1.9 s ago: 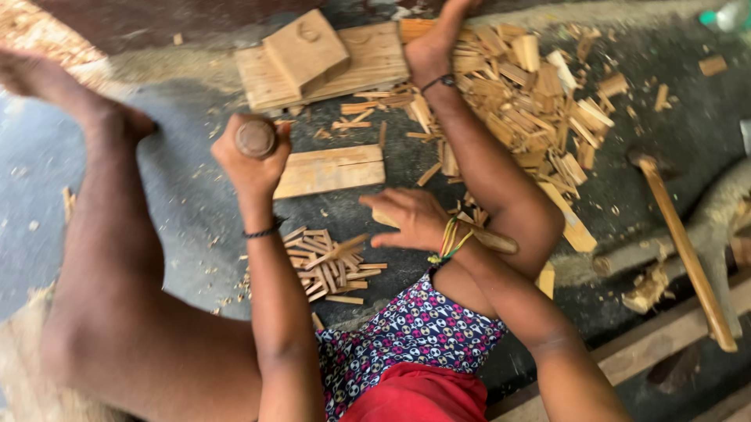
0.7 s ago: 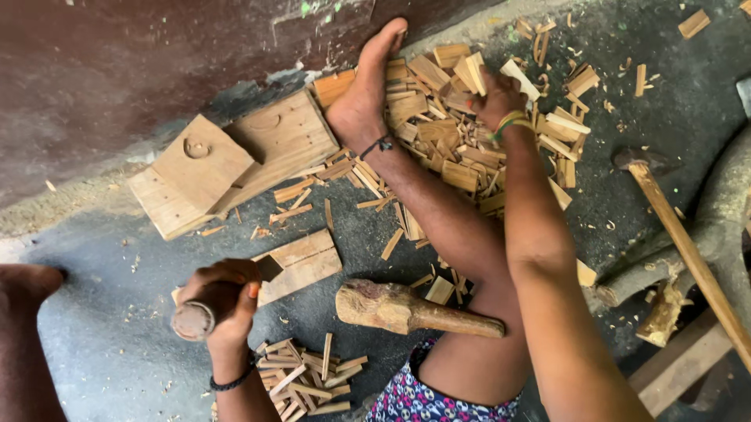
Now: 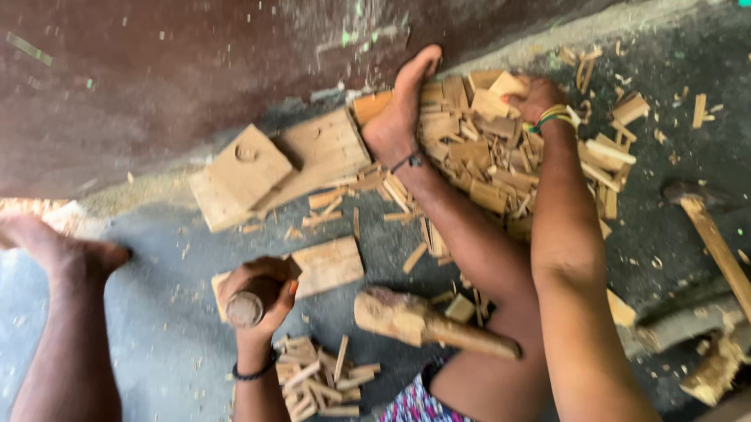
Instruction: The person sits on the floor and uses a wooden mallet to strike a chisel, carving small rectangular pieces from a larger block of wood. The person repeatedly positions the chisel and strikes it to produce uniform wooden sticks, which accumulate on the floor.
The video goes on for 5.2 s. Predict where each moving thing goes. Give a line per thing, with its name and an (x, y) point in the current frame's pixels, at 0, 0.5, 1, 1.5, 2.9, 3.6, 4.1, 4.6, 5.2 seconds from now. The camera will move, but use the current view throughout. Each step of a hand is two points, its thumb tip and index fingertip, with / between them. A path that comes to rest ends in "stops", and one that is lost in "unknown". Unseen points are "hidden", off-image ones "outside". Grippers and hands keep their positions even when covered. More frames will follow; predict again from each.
wooden-handled chisel: (256, 298) (224, 388) outside outside (274, 350) (289, 285) (280, 269) (267, 268) (282, 258)
wooden mallet: (427, 325) (427, 325) (427, 325) (427, 325) (427, 325) (427, 325) (398, 332) (420, 294) (453, 295)
small pale wooden slab: (502, 95) (551, 174) (399, 390) (303, 266) hidden hidden hidden hidden hidden
left hand: (296, 280)/(276, 271) (278, 361)/(253, 355) outside outside (317, 346)/(284, 339) (319, 291)/(298, 280) (313, 279)/(293, 264) (301, 275)/(288, 269) (312, 277)/(299, 247)
right hand: (502, 102)/(515, 84) (542, 156)/(544, 145) (427, 277)/(428, 268) (320, 233)/(320, 223) (316, 242)/(318, 231) (409, 313)/(412, 280) (419, 347)/(414, 302) (438, 325)/(455, 298) (437, 303)/(460, 286)

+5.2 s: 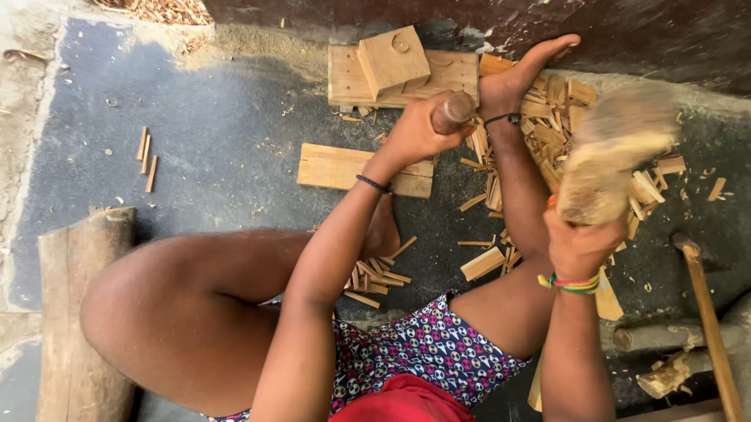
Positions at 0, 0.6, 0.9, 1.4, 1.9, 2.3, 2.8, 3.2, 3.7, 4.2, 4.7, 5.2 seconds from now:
wooden-handled chisel: (451, 114) (458, 115) (451, 113) (452, 116) (452, 118) (445, 129) (439, 147) (434, 147) (427, 130) (435, 136) (445, 128) (437, 112)
wooden mallet: (607, 166) (683, 140) (567, 116) (511, 141) (683, 124) (565, 116) (604, 133) (519, 149) (614, 148) (594, 150) (607, 147) (676, 155)
left hand: (470, 137)/(467, 112) (473, 138)/(464, 113) (468, 138)/(466, 103) (465, 145)/(463, 120) (467, 141)/(464, 115) (454, 149)/(451, 123) (446, 163)/(446, 143) (441, 173)/(439, 150) (448, 146)/(435, 133) (455, 152)/(444, 138) (460, 147)/(459, 130) (456, 137)/(448, 117)
right hand: (556, 195)/(590, 181) (589, 159)/(640, 128) (553, 167)/(621, 108) (523, 188)/(555, 105) (583, 170)/(619, 127) (537, 174)/(599, 105) (547, 179)/(624, 133) (512, 201)/(553, 139) (545, 185)/(595, 162) (534, 194)/(599, 165) (538, 191)/(604, 165) (630, 162)/(677, 142)

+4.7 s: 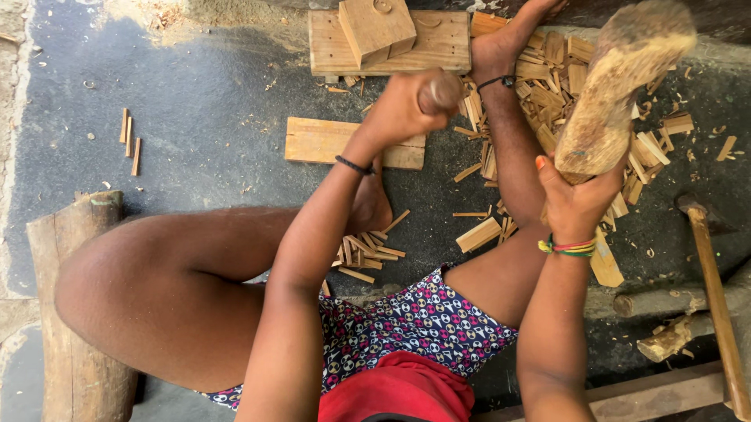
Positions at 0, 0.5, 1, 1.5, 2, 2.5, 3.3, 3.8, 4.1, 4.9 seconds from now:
wooden-handled chisel: (437, 94) (427, 76) (421, 80) (415, 83) (409, 87) (419, 93) (419, 86) (407, 68) (427, 82) (423, 87)
wooden mallet: (610, 103) (694, 106) (486, 107) (457, 113) (582, 80) (564, 97) (606, 80) (686, 89) (561, 83) (468, 97)
left hand: (454, 113)/(453, 95) (448, 102)/(440, 81) (441, 108)/(444, 77) (434, 121)/(430, 90) (435, 105)/(424, 87) (439, 111)/(424, 94) (440, 107)/(433, 89) (434, 92)/(425, 73) (437, 109)/(430, 79) (424, 130)/(423, 108)
right hand: (539, 158)/(612, 126) (639, 120)/(693, 95) (508, 132)/(559, 43) (511, 158)/(513, 78) (560, 142)/(637, 77) (535, 154)/(606, 99) (544, 134)/(644, 78) (603, 123)/(646, 106) (515, 126)/(570, 60) (498, 162)/(528, 74)

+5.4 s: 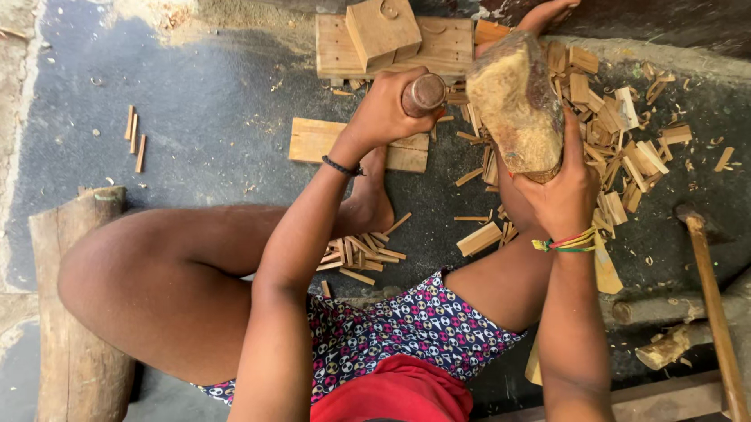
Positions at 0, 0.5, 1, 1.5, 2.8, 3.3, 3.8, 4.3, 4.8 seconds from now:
wooden-handled chisel: (422, 96) (428, 99) (432, 97) (436, 92) (419, 70) (422, 81) (408, 76) (411, 86) (400, 107)
wooden mallet: (520, 114) (521, 104) (533, 101) (550, 81) (515, 83) (454, 71) (640, 64) (423, 65) (589, 66)
left hand: (441, 116)/(428, 97) (444, 118)/(433, 98) (447, 118)/(440, 96) (446, 115)/(447, 92) (440, 94)/(428, 69) (440, 107)/(433, 85) (433, 98)/(424, 79) (429, 104)/(426, 75) (417, 122)/(413, 99)
right hand: (513, 166)/(566, 106) (513, 168)/(570, 111) (521, 164)/(589, 114) (537, 150)/(624, 89) (526, 145)/(612, 83) (536, 111)/(582, 54) (616, 86)/(647, 75) (512, 116)/(537, 62) (550, 126)/(641, 59)

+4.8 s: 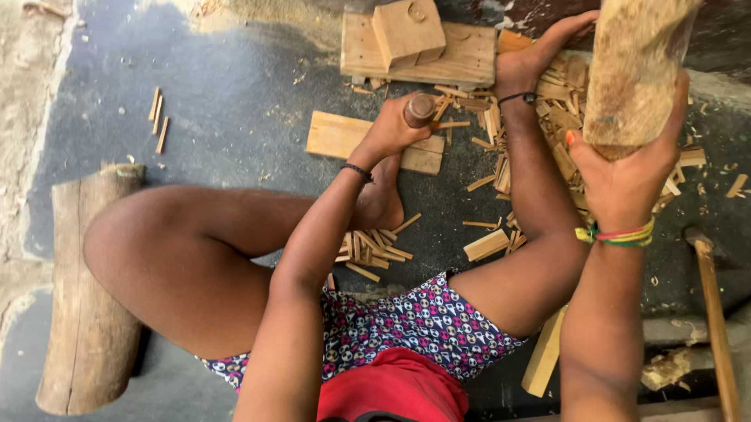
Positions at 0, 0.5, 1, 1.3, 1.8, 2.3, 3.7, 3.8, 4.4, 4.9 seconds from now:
wooden-handled chisel: (419, 111) (439, 112) (443, 85) (420, 79) (322, 67) (324, 63) (343, 75) (339, 74) (345, 78) (360, 83)
wooden mallet: (631, 80) (544, 187) (524, 202) (506, 192) (487, 178) (483, 152) stops
thin wooden stick: hidden hidden (407, 177) (407, 177) (407, 177) (407, 177) (403, 193) (399, 210) hidden hidden
left hand: (435, 128)/(433, 105) (460, 133)/(451, 108) (479, 98)/(459, 89) (455, 91)/(434, 85) (348, 51)/(337, 55) (362, 57)/(350, 57) (375, 71)/(360, 74) (373, 71)/(358, 74) (375, 75)/(361, 80) (385, 82)/(368, 81)
right hand: (568, 139)/(664, 81) (483, 208)/(494, 197) (475, 200)/(503, 180) (472, 200)/(514, 176) (498, 213)/(511, 203) (440, 158)/(418, 126) (396, 201)/(406, 204) (394, 222)/(400, 221) (465, 158)/(458, 137) (456, 142)/(455, 139)

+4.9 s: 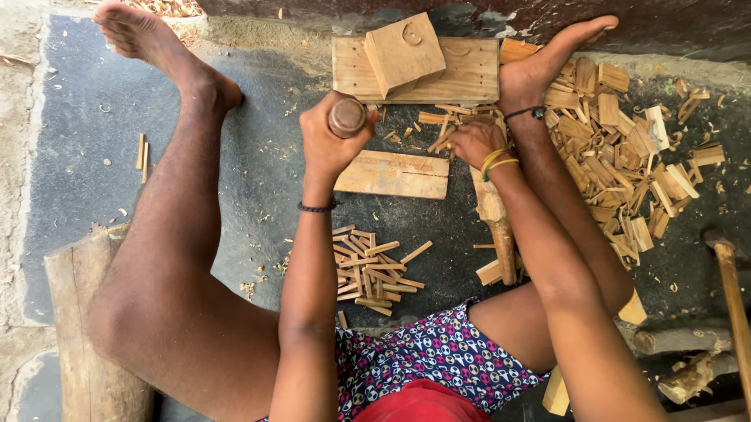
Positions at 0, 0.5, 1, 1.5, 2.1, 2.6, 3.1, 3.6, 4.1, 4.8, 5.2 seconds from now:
wooden-handled chisel: (346, 117) (342, 114) (343, 116) (343, 118) (338, 112) (333, 115) (342, 111) (352, 127) (389, 136) (379, 141) (397, 150)
flat rectangular wooden plank: (384, 173) (384, 173) (384, 173) (384, 173) (384, 173) (373, 171) (394, 170) (417, 168) stops
small bunch of wooden sticks: (444, 138) (444, 138) (444, 141) (437, 141) (425, 223) (364, 249) stops
small tan wooden block: hidden hidden hidden hidden hidden hidden hidden (574, 160) (574, 160) (572, 158) (600, 151)
left hand: (375, 114)/(356, 114) (370, 111)/(351, 114) (369, 115)/(351, 115) (369, 114)/(351, 115) (367, 107)/(346, 110) (362, 111)/(339, 108) (374, 115)/(351, 106) (382, 126)/(363, 116) (415, 142)/(399, 132) (412, 149)/(398, 137) (434, 160)/(421, 146)
right hand: (456, 145)/(455, 141) (462, 146)/(459, 124) (466, 136)/(463, 130) (445, 141)/(443, 138) (431, 228)/(436, 217) (393, 204)/(384, 153) (418, 204)/(413, 163) (580, 125)/(583, 119) (583, 124)/(582, 113) (554, 167)/(564, 139) (582, 158)/(592, 147)

